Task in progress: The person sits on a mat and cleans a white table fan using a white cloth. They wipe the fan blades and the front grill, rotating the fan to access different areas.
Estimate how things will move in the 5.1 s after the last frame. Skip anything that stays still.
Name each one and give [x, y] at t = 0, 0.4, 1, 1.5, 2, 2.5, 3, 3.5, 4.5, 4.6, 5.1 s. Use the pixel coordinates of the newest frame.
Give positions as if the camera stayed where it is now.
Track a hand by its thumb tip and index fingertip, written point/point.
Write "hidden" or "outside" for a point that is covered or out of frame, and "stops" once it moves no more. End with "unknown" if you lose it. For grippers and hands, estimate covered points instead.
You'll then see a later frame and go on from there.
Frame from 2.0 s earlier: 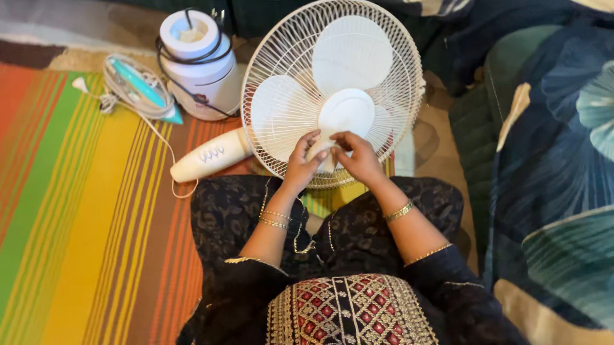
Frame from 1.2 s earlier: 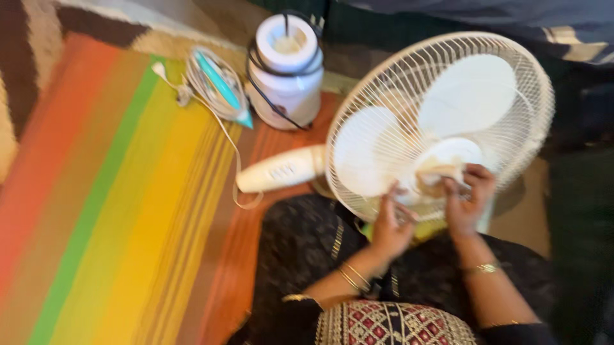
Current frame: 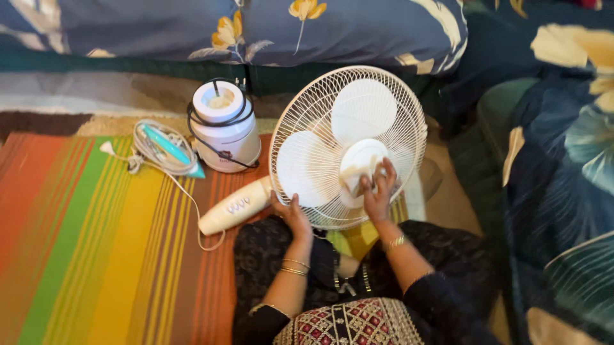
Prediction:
white table fan: [345, 149] [347, 146] [348, 155] [344, 150] [345, 149] [346, 154] [349, 152] [349, 154] [355, 156] [356, 156] [360, 160]
small white cloth: [359, 176] [358, 226] [362, 205] [348, 197] [363, 178] [425, 176] [438, 162] [359, 182] [363, 186] [357, 185] [295, 188]
left hand: [296, 195]/[273, 190] [299, 195]/[270, 190] [309, 198]/[279, 188] [339, 196]/[317, 181] [266, 192]/[275, 185] [267, 192]/[274, 186] [271, 199]/[288, 194] [274, 198]/[287, 189] [282, 200]/[297, 188] stops
right hand: [366, 178]/[377, 168] [365, 215]/[373, 217] [360, 203]/[368, 200] [349, 201]/[352, 190] [380, 180]/[385, 173] [420, 173]/[419, 168] [434, 163]/[453, 156] [354, 184]/[355, 170] [359, 185]/[362, 174] [354, 183]/[357, 172] [297, 188]/[295, 174]

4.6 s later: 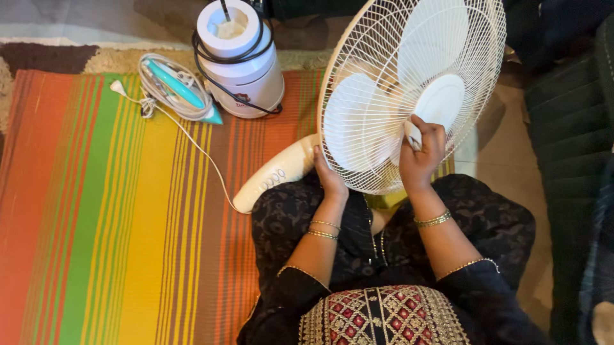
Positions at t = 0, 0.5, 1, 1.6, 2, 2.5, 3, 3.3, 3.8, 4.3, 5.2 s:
small white cloth: [412, 134] [331, 142] [373, 134] [424, 130] [422, 134] [420, 132] [413, 136] [411, 137] [355, 154] [421, 126] [401, 142]
left hand: [315, 151]/[332, 136] [317, 148]/[331, 134] [323, 155]/[327, 142] outside outside [511, 255]/[532, 221] [332, 152]/[318, 134] [334, 154]/[322, 137] [329, 151]/[325, 145] [325, 148]/[324, 145] [324, 149]/[324, 141]
right hand: [407, 131]/[413, 117] [333, 142]/[330, 125] [368, 136]/[370, 122] [415, 126]/[425, 120] [414, 129]/[422, 123] [412, 128]/[421, 121] [407, 139]/[413, 121] [405, 138]/[411, 123] [358, 159]/[360, 139] [413, 126]/[422, 118] [399, 144]/[396, 128]

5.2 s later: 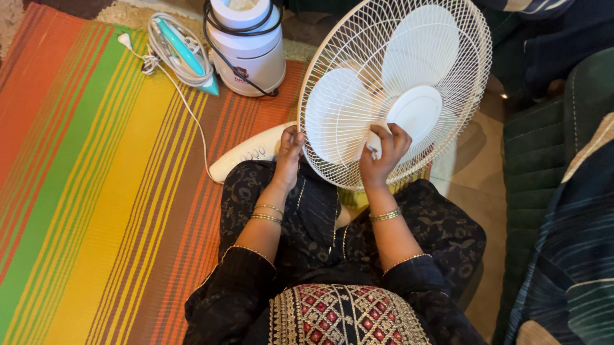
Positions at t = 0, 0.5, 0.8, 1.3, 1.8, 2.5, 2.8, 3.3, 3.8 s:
white table fan: [390, 96] [396, 96] [395, 99] [387, 97] [384, 93] [376, 99] [401, 97] [482, 133] [529, 118]
small white cloth: [374, 143] [330, 143] [308, 146] [372, 124] [460, 136] [481, 109] hidden hidden hidden
left hand: [301, 134]/[303, 129] [294, 135]/[304, 131] [289, 133]/[305, 130] [308, 147]/[302, 127] [318, 148]/[291, 124] [277, 126]/[294, 114] [261, 153]/[277, 113] [224, 196]/[240, 129] [250, 163]/[275, 108]
right hand: [373, 145]/[372, 128] [321, 155]/[336, 128] [310, 157]/[303, 131] [369, 128]/[380, 107] [477, 128]/[457, 125] [482, 114]/[455, 104] [536, 148]/[513, 114] outside outside

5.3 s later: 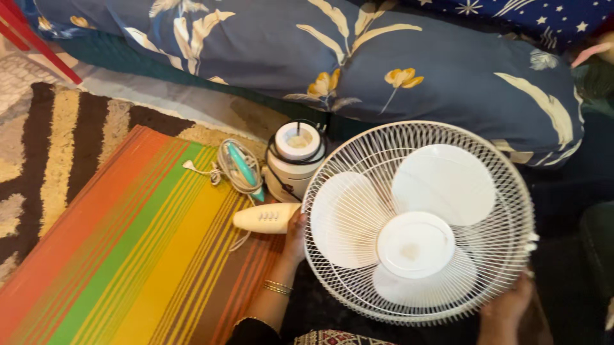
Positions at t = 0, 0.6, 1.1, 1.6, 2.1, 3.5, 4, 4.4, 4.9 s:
white table fan: [413, 222] [404, 212] [403, 207] [398, 206] [393, 209] [389, 204] [392, 197] stops
small white cloth: hidden [522, 266] [521, 260] [511, 266] [499, 272] [452, 285] [438, 223] [440, 226] [509, 237]
left hand: [302, 218]/[317, 203] [303, 198]/[316, 192] [304, 195]/[315, 191] [304, 189]/[313, 192] [300, 190]/[307, 193] [384, 278]/[384, 252] [393, 273]/[390, 245] [421, 239]/[415, 206] [419, 240]/[413, 208]
right hand: [525, 273]/[509, 255] [515, 260]/[500, 248] [516, 257]/[501, 246] [505, 263]/[492, 253] [494, 269]/[478, 260] [444, 273]/[451, 269] [436, 223]/[442, 211] [435, 223]/[444, 214] [493, 223]/[501, 224]

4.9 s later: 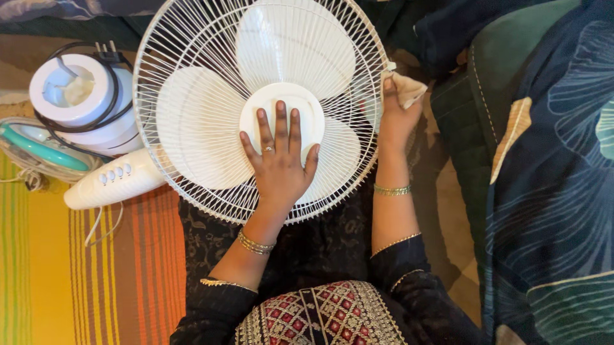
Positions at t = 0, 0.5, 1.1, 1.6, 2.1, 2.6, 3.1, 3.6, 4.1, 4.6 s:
small white cloth: [407, 89] [416, 88] [410, 96] [392, 108] [352, 124] [313, 138] [393, 113] [409, 107] [407, 111] [343, 135]
right hand: [387, 80]/[396, 77] [400, 80]/[398, 76] [397, 91]/[402, 82] [389, 105]/[392, 86] [352, 125]/[353, 102] [312, 138]/[313, 117] [384, 104]/[387, 95] [398, 104]/[399, 97] [392, 105]/[393, 98] [339, 141]/[340, 116]

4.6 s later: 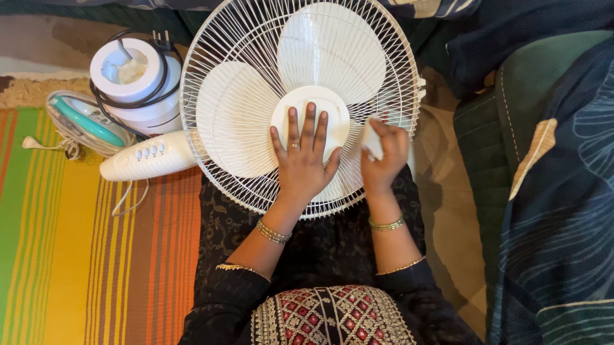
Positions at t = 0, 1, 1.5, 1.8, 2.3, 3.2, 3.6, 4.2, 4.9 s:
small white cloth: [371, 140] [413, 142] [431, 137] [433, 138] [396, 145] [403, 148] [423, 134] [421, 129] [341, 148]
right hand: [366, 145]/[371, 121] [405, 135]/[409, 124] [419, 129]/[421, 127] [420, 131]/[419, 127] [391, 144]/[398, 123] [398, 145]/[396, 134] [411, 128]/[411, 129] [413, 126]/[413, 117] [342, 148]/[343, 128]

